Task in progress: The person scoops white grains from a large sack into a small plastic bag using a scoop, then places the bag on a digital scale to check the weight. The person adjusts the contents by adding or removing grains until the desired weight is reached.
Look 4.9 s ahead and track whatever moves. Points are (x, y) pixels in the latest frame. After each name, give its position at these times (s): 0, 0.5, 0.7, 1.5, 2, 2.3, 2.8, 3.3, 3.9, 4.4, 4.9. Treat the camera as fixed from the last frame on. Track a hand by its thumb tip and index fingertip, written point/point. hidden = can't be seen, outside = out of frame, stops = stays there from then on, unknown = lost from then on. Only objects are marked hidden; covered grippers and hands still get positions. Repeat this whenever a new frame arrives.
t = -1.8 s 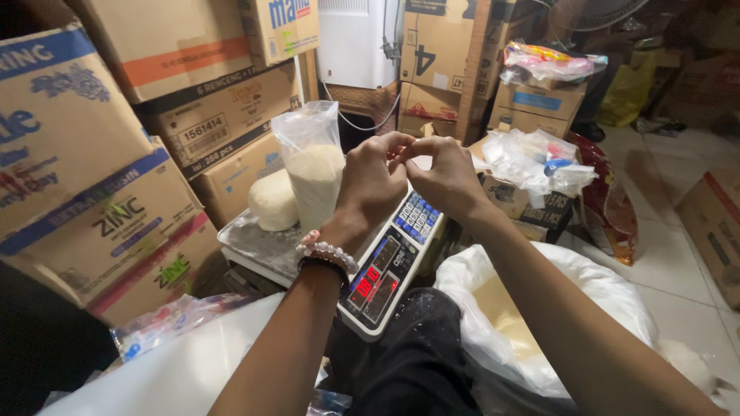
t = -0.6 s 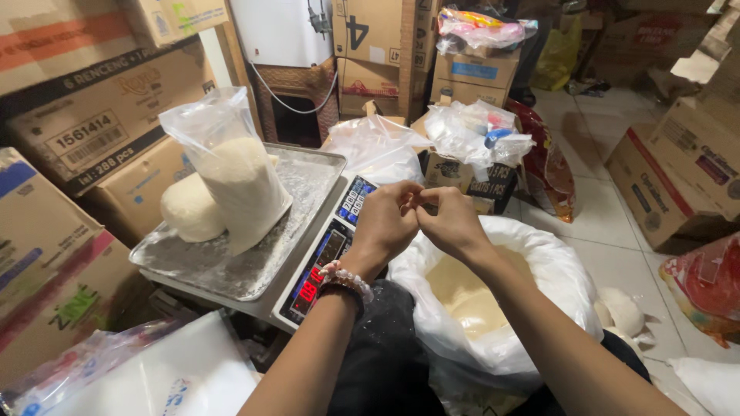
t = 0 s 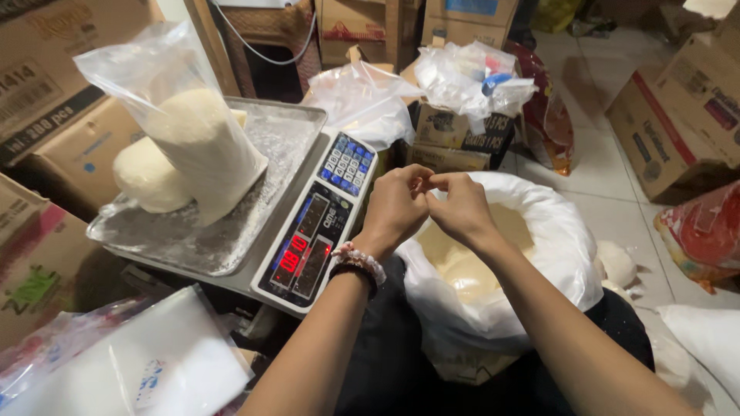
translucent plastic scoop: (468, 278) (468, 278) (468, 278) (468, 278) (479, 282) (483, 270) (494, 267) (487, 261) (480, 283) stops
left hand: (421, 188)/(429, 174) (439, 212)/(448, 197) (447, 223)/(455, 210) (467, 261)/(470, 243) (455, 279)/(456, 264) (456, 279)/(451, 266) (466, 278)/(469, 255) (448, 286)/(437, 264) (452, 293)/(436, 264) (442, 289)/(434, 265) (442, 270)/(439, 256)
right hand: (428, 193)/(423, 184) (445, 213)/(439, 206) (453, 224)/(448, 217) (481, 287)/(493, 247) (479, 308)/(472, 262) (495, 255)/(494, 250) (488, 286)/(488, 249) (485, 268)/(497, 240) (473, 286)/(497, 267) (500, 271)/(505, 276) (508, 265)/(509, 271)

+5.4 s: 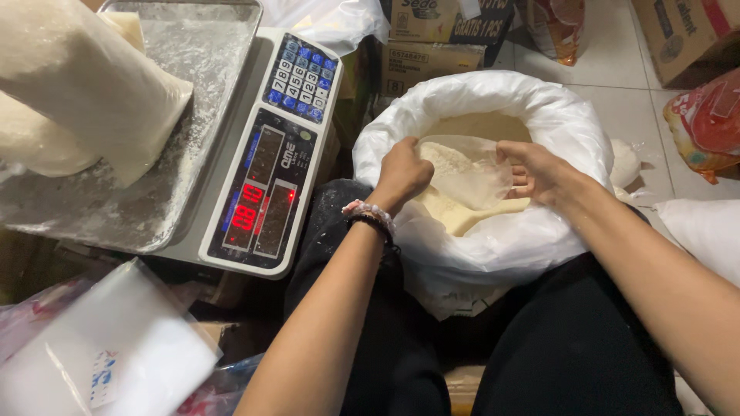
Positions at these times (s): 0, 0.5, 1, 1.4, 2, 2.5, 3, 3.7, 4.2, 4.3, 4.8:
translucent plastic scoop: (465, 172) (460, 165) (444, 157) (418, 149) (350, 135) (299, 145) (211, 113) outside outside outside outside
open clear plastic bag of grains: (92, 86) (92, 86) (92, 86) (92, 86) (92, 86) (92, 86) (92, 86) (100, 60) (111, 63) (114, 61) (122, 61)
left hand: (419, 166)/(418, 142) (410, 160)/(408, 128) (390, 148)/(385, 113) (354, 136)/(355, 109) (258, 131)/(259, 85) (187, 148)/(196, 95) (10, 75)/(63, 76) outside outside outside outside
right hand: (497, 155)/(495, 161) (497, 147)/(492, 152) (482, 140)/(471, 140) (457, 128)/(443, 129) (385, 100)/(377, 105) (325, 114)/(336, 112) (233, 55)/(263, 66) outside outside outside outside

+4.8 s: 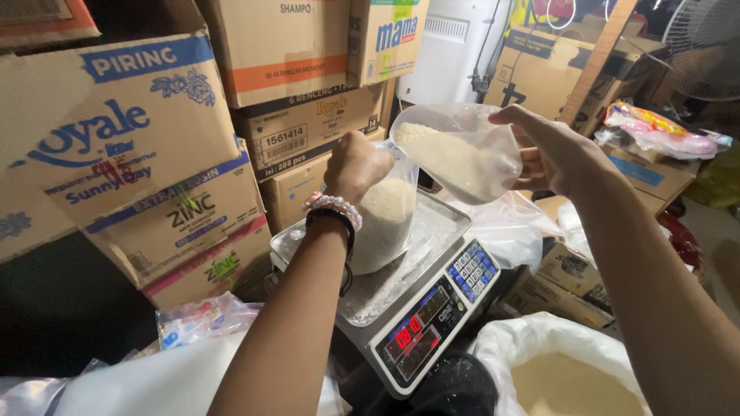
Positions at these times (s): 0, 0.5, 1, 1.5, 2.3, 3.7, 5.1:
translucent plastic scoop: (457, 150) (454, 126) (454, 118) (453, 116) (452, 117) (450, 120) (463, 109)
left hand: (386, 157)/(367, 156) (396, 166)/(367, 148) (382, 158)/(378, 163) (386, 150)/(375, 160) (373, 148)/(376, 161) (381, 130)/(380, 147) (387, 118)/(377, 137)
right hand: (496, 123)/(502, 137) (481, 89)/(493, 99) (462, 86)/(478, 81) (455, 85)/(471, 80) (452, 83)/(467, 73) (456, 87)/(473, 84) (469, 81)/(481, 70)

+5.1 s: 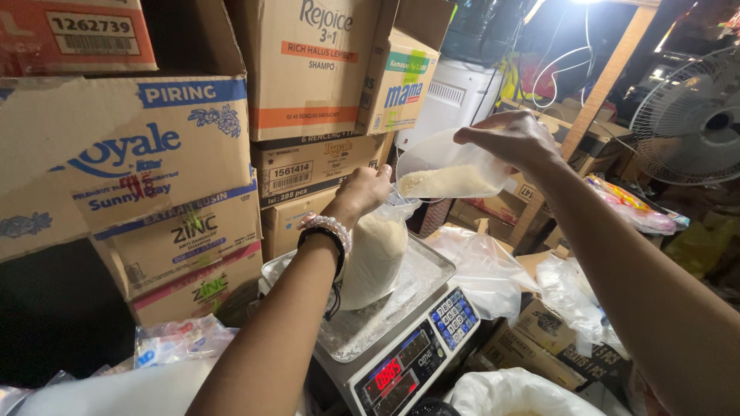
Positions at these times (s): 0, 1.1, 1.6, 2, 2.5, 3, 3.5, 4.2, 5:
translucent plastic scoop: (456, 165) (447, 168) (448, 168) (447, 168) (446, 167) (448, 169) (446, 170) stops
right hand: (462, 143)/(473, 134) (446, 142)/(468, 127) (448, 144)/(469, 130) (452, 143)/(471, 130) (443, 142)/(463, 127) (446, 146)/(464, 130) stops

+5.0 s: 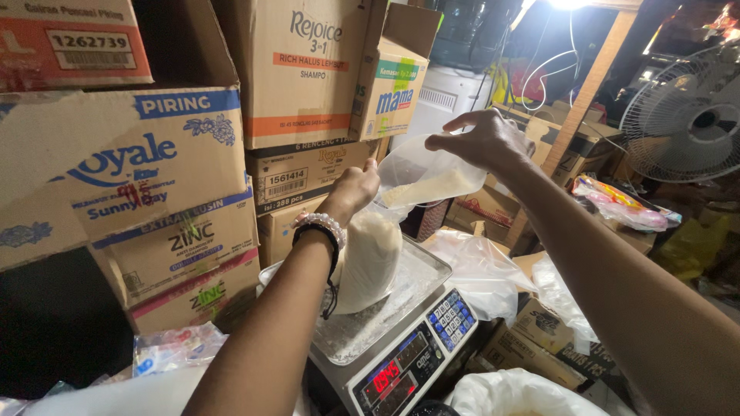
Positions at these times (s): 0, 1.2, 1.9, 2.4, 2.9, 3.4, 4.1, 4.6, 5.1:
translucent plastic scoop: (431, 171) (434, 173) (439, 167) (434, 166) (429, 161) (425, 160) (435, 164) (446, 173) (456, 182)
left hand: (371, 159)/(372, 191) (373, 158)/(368, 185) (375, 160)/(368, 186) (374, 158)/(363, 180) (369, 162)/(372, 193) (377, 159)/(362, 178) (390, 157)/(380, 176) (398, 164)/(387, 184) (410, 166)/(390, 181)
right hand: (430, 148)/(449, 133) (430, 149)/(450, 130) (437, 144)/(459, 127) (431, 145)/(452, 121) (426, 145)/(445, 116) (421, 149)/(441, 116) (433, 152)/(457, 120) (445, 161)/(470, 132) (460, 167)/(485, 144)

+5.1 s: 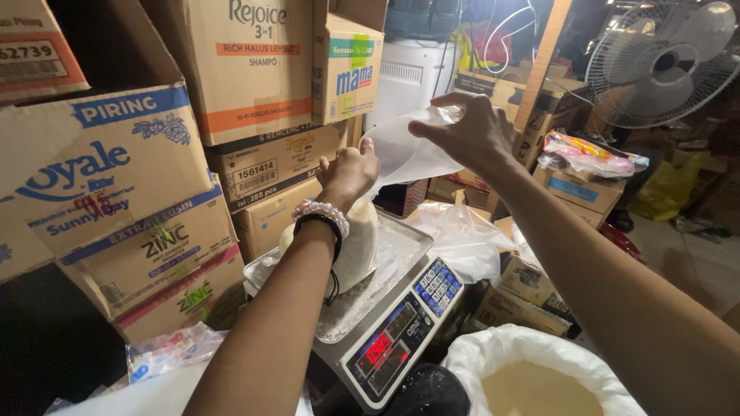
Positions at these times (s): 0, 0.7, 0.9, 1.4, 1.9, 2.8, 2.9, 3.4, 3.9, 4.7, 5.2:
translucent plastic scoop: (412, 147) (455, 161) (475, 179) (522, 238) (552, 304) (559, 407) outside outside outside outside outside
left hand: (367, 138)/(352, 157) (416, 146)/(398, 165) (433, 156)/(414, 171) (486, 214)/(466, 224) (513, 278)/(495, 291) (532, 384)/(513, 388) (529, 397)/(513, 398) outside outside outside outside/(497, 410)
right hand: (411, 132)/(435, 106) (466, 146)/(494, 126) (487, 164)/(520, 144) (543, 230)/(573, 211) (565, 291)/(597, 277) (561, 396)/(591, 381) (555, 409)/(580, 388) outside outside outside outside

